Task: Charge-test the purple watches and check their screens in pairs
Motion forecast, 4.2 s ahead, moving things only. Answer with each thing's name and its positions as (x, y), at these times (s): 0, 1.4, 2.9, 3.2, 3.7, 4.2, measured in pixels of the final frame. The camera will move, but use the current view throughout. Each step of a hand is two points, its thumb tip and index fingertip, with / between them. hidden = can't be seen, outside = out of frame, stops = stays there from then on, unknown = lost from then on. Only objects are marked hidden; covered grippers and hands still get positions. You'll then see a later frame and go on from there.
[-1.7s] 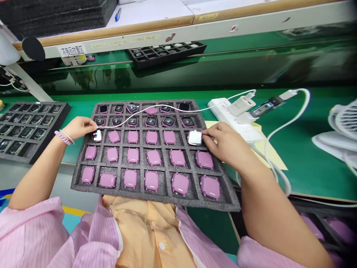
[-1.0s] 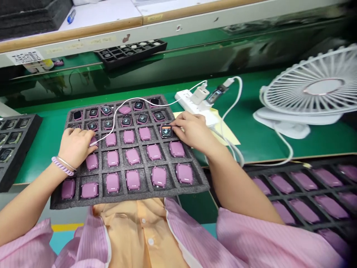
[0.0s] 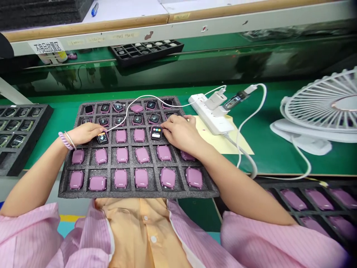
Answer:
white charging cable: (146, 96) (148, 91) (147, 92) (147, 92) (149, 121) (153, 118)
left hand: (107, 130)/(107, 134) (124, 127)/(123, 133) (123, 127)/(122, 134) (123, 129)/(122, 132) (82, 155)/(81, 156) (79, 159)/(80, 151)
right hand: (164, 128)/(159, 129) (150, 131)/(148, 135) (147, 131)/(143, 132) (149, 126)/(146, 131) (193, 145)/(191, 149) (203, 156)/(198, 158)

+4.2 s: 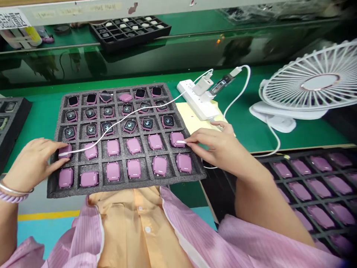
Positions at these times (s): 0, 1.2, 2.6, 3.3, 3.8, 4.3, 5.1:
white charging cable: (142, 108) (134, 105) (141, 99) (140, 92) (136, 93) (138, 93) (139, 93)
white charging cable: (226, 111) (227, 113) (221, 115) (224, 113) (213, 117) stops
purple smartwatch: (65, 151) (67, 152) hidden hidden (67, 142) stops
purple smartwatch: (91, 151) (91, 151) (90, 150) (91, 141) hidden hidden hidden
purple smartwatch: (113, 147) (113, 147) (113, 147) (113, 147) (113, 138) (111, 132) (113, 138)
purple smartwatch: (133, 146) (133, 146) (133, 146) (133, 146) (133, 135) stops
purple smartwatch: (155, 141) (155, 141) (153, 141) (153, 134) hidden hidden hidden
purple smartwatch: (177, 139) (179, 140) hidden hidden hidden hidden (175, 131)
left hand: (67, 158)/(68, 148) (80, 149)/(79, 151) (94, 141)/(96, 144) (96, 133)/(94, 136) (109, 136)/(108, 136) (113, 131)/(111, 130) (116, 129)/(112, 135)
right hand: (191, 142)/(187, 145) (185, 134)/(181, 137) (160, 132)/(155, 135) (154, 122)/(150, 127) (143, 128)/(139, 132) (142, 129)/(136, 133) (140, 128)/(137, 132)

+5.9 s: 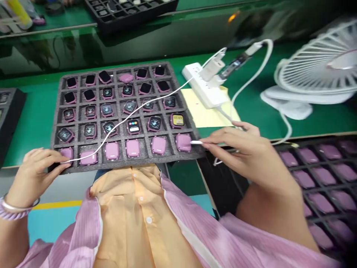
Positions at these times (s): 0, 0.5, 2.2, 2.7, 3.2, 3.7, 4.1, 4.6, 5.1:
white charging cable: (146, 103) hidden (137, 102) (134, 93) (141, 89) (141, 89) (147, 96) (140, 87) (139, 89)
white charging cable: (234, 99) (238, 97) (221, 113) (221, 113) (230, 108) (229, 106) (216, 115) (215, 114) (212, 116)
purple smartwatch: (184, 142) (192, 138) hidden hidden hidden hidden (187, 144) stops
right hand: (205, 142)/(200, 146) (204, 135)/(194, 138) (169, 139)/(165, 144) (169, 140)/(165, 146) (169, 136)/(168, 142) (176, 129)/(173, 139) (148, 149)/(144, 156) (143, 138)/(141, 144) (144, 139)/(142, 145)

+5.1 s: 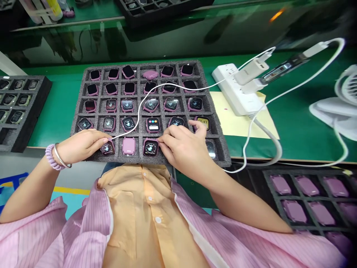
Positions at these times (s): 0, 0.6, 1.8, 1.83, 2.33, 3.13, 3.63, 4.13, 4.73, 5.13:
white charging cable: (166, 84) (174, 85) (157, 78) (157, 79) (153, 82) (151, 85) (149, 86) (154, 79) (162, 72) (171, 61)
white charging cable: (252, 121) (261, 114) (276, 98) (276, 98) (268, 102) (268, 104) (268, 104) (276, 101) (302, 93) (308, 96)
purple smartwatch: (150, 74) (150, 74) (148, 74) (148, 73) hidden hidden hidden hidden (135, 102) (136, 100)
left hand: (110, 139)/(113, 142) (132, 149)/(134, 146) (131, 137)/(129, 146) (131, 137)/(129, 146) (132, 139)/(132, 144) (131, 137)/(130, 146) (132, 138)/(127, 148) (130, 138)/(128, 146) (137, 105)/(146, 89) (113, 106)/(124, 90)
right hand: (163, 137)/(159, 143) (164, 137)/(161, 145) (141, 72)/(152, 73) (142, 73)/(152, 73) (143, 72)/(157, 69) (144, 78)/(153, 75) (144, 79)/(151, 75) unknown

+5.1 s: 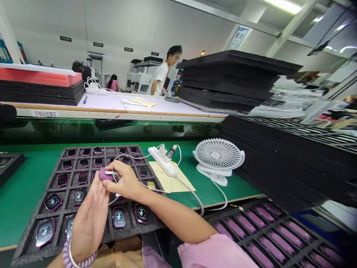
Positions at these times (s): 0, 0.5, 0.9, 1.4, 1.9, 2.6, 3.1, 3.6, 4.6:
gray foam watch tray: (94, 186) (94, 186) (94, 186) (94, 186) (94, 186) (94, 186) (94, 186) (117, 182) (108, 182)
white charging cable: (123, 155) (123, 155) (123, 156) (126, 154) (133, 156) (135, 157) (187, 208) stops
white charging cable: (175, 174) (175, 175) (167, 181) (184, 196) (188, 193) (190, 201) (194, 200) (199, 201) (187, 173)
purple smartwatch: (105, 175) (106, 176) (113, 176) (170, 169) (165, 166) (161, 167) stops
left hand: (91, 182)/(98, 168) (89, 184)/(102, 168) (103, 193)/(113, 167) (99, 218)/(95, 207) (101, 222)/(95, 213) (104, 209)/(97, 209) outside/(161, 263) (106, 252)/(106, 259) (76, 220)/(85, 234)
right hand: (104, 183)/(105, 175) (105, 184)/(106, 176) (113, 185)/(112, 177) (171, 167)/(174, 171) (163, 167)/(165, 166) (169, 167)/(165, 166) (179, 168)/(175, 167) (170, 168)/(164, 166) unknown

